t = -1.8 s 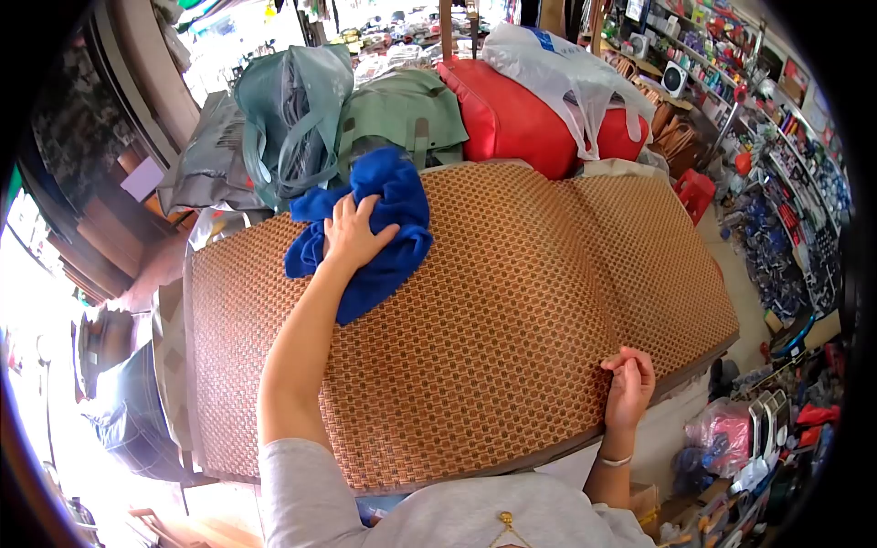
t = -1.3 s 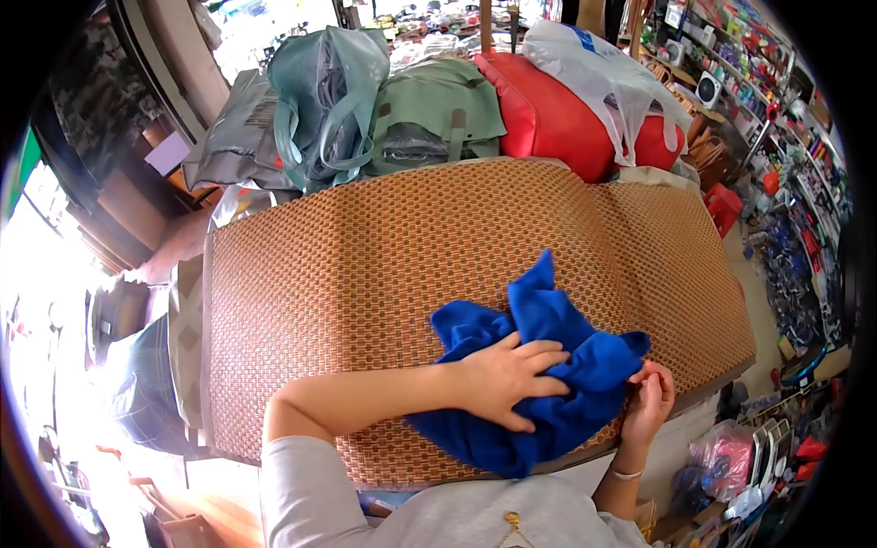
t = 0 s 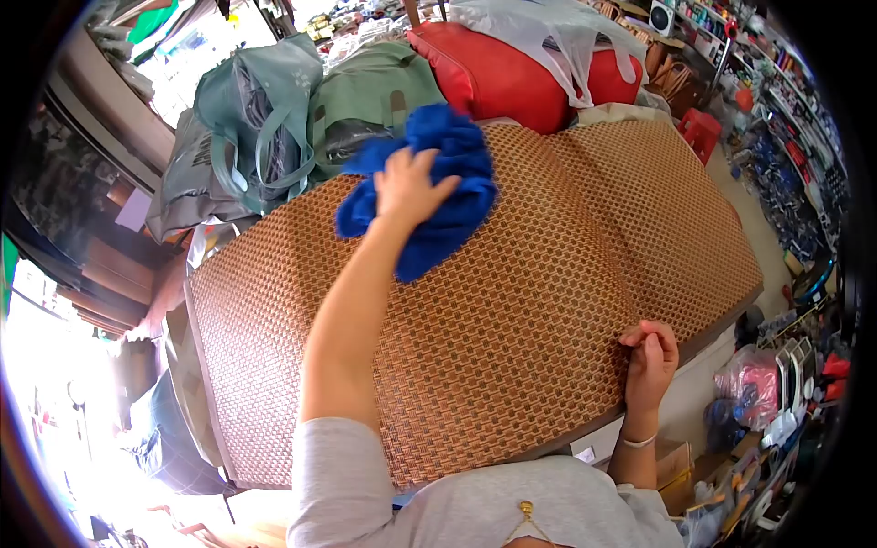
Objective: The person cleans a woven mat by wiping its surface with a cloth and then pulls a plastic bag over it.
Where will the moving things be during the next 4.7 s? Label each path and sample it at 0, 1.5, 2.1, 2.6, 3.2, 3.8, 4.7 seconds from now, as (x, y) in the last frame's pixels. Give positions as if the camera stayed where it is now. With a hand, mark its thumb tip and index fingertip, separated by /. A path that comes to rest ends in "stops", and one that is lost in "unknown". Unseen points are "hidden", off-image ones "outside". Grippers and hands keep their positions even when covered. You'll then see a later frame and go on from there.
blue cloth: (428, 192) (451, 359) (394, 273) (421, 395) (480, 261) (394, 241) (464, 251)
left hand: (453, 182)/(432, 150) (453, 403)/(471, 346) (277, 291)/(274, 282) (281, 290)/(276, 281) (280, 292)/(277, 283) (276, 293)/(275, 285) (296, 340)/(282, 323)
right hand: (650, 335)/(643, 323) (606, 335)/(611, 295) (420, 277)/(417, 236) (472, 429)/(440, 393) (519, 299)/(512, 258) (430, 245)/(429, 203) (499, 263)/(498, 215)

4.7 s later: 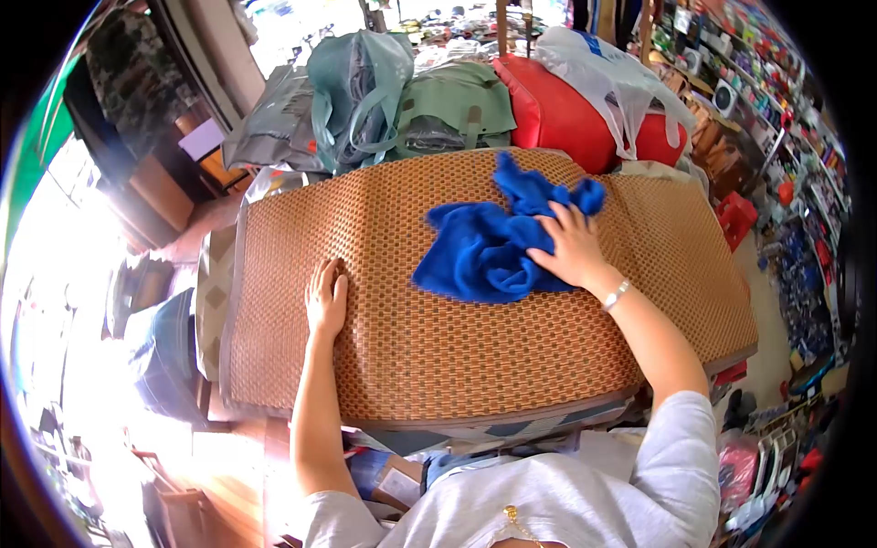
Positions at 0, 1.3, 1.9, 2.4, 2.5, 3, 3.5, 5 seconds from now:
blue cloth: (507, 238) (458, 309) (551, 223) (426, 282) (445, 248) (535, 297) (485, 218) (550, 327)
left hand: (341, 277)/(331, 261) (300, 253)/(282, 241) unknown
right hand: (532, 254)/(540, 217) (491, 355)/(481, 309) (567, 255)/(581, 222) (461, 297)/(454, 254) (471, 249)/(472, 211) (552, 351)/(555, 300) (507, 225)/(517, 188) (566, 398)/(565, 337)

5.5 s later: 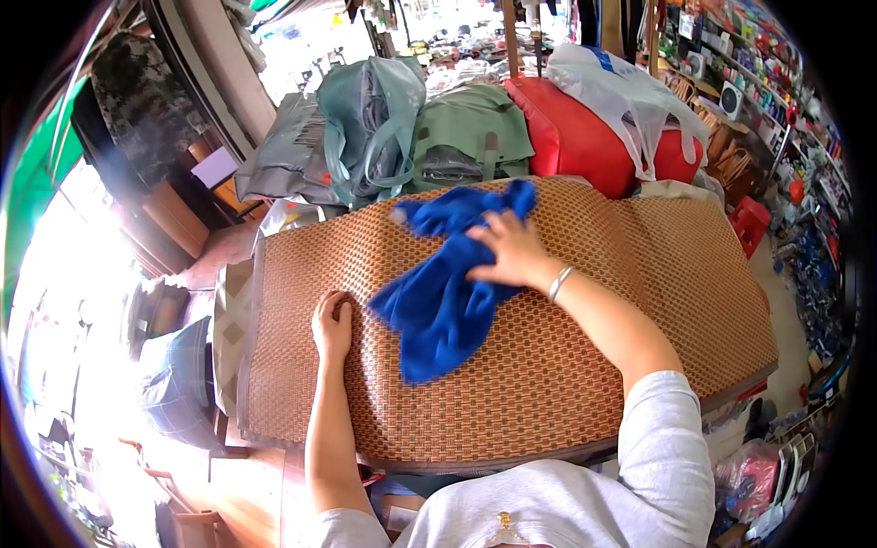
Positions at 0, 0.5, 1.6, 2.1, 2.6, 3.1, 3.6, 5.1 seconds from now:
blue cloth: (449, 277) (594, 326) (598, 332) (462, 269) (597, 270) (469, 296) (598, 278) (463, 351)
right hand: (472, 279)/(473, 230) (608, 388)/(618, 325) (630, 385)/(632, 314) (461, 292)/(449, 258) (603, 280)/(610, 247) (470, 316)/(456, 278) (595, 295)/(604, 255) (469, 377)/(442, 337)

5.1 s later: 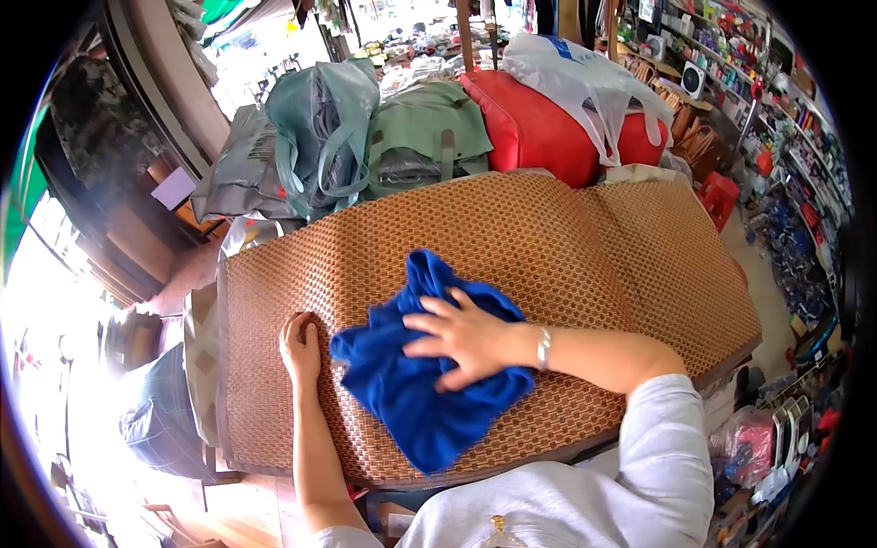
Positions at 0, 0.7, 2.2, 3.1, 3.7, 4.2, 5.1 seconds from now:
blue cloth: (433, 363) (569, 327) (421, 365) (504, 388) (532, 239) (520, 378) (462, 322)
right hand: (442, 388)/(410, 351) (569, 358)/(565, 308) (430, 393)/(399, 350) (514, 436)/(489, 394) (522, 248)/(529, 211) (529, 418)/(511, 377) (470, 338)/(453, 308)

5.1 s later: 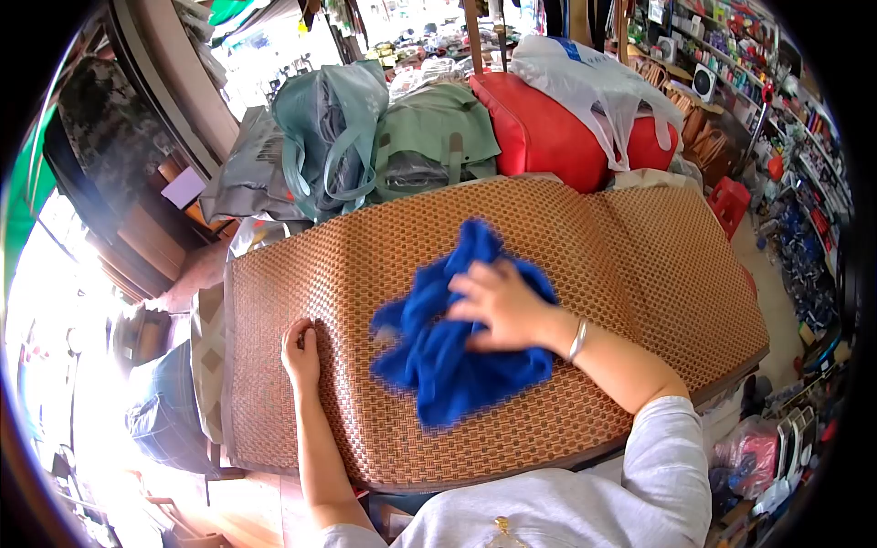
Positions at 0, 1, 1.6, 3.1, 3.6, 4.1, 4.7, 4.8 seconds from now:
blue cloth: (463, 329) (552, 241) (529, 241) (545, 243) (465, 354) (521, 290) (567, 241) (562, 262)
right hand: (471, 345)/(455, 314) (523, 258)/(528, 231) (506, 265)/(507, 237) (523, 263)/(525, 231) (480, 401)/(455, 373) (503, 331)/(495, 300) (550, 253)/(554, 225) (544, 287)/(542, 255)

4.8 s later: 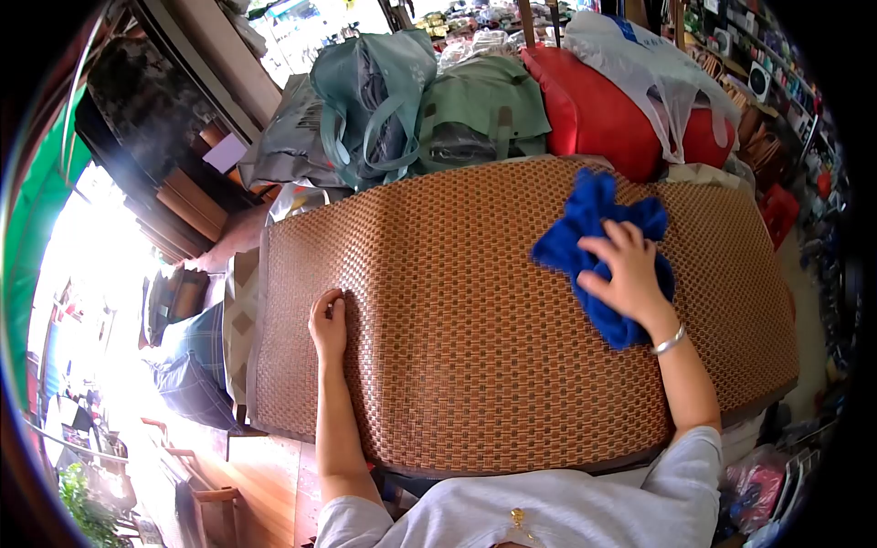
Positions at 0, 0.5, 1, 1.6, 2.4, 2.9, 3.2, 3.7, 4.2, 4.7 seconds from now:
blue cloth: (606, 256) (585, 259) (546, 379) (611, 282) (594, 285) (579, 235) (538, 314) (575, 225) (476, 385) (560, 243)
right hand: (585, 281)/(586, 246) (575, 288)/(571, 257) (549, 438)/(531, 410) (593, 320)/(592, 282) (575, 327)/(571, 289) (572, 251)/(573, 221) (530, 356)/(516, 327) (567, 239)/(571, 208) (493, 424)/(463, 400) (544, 270)/(537, 238)

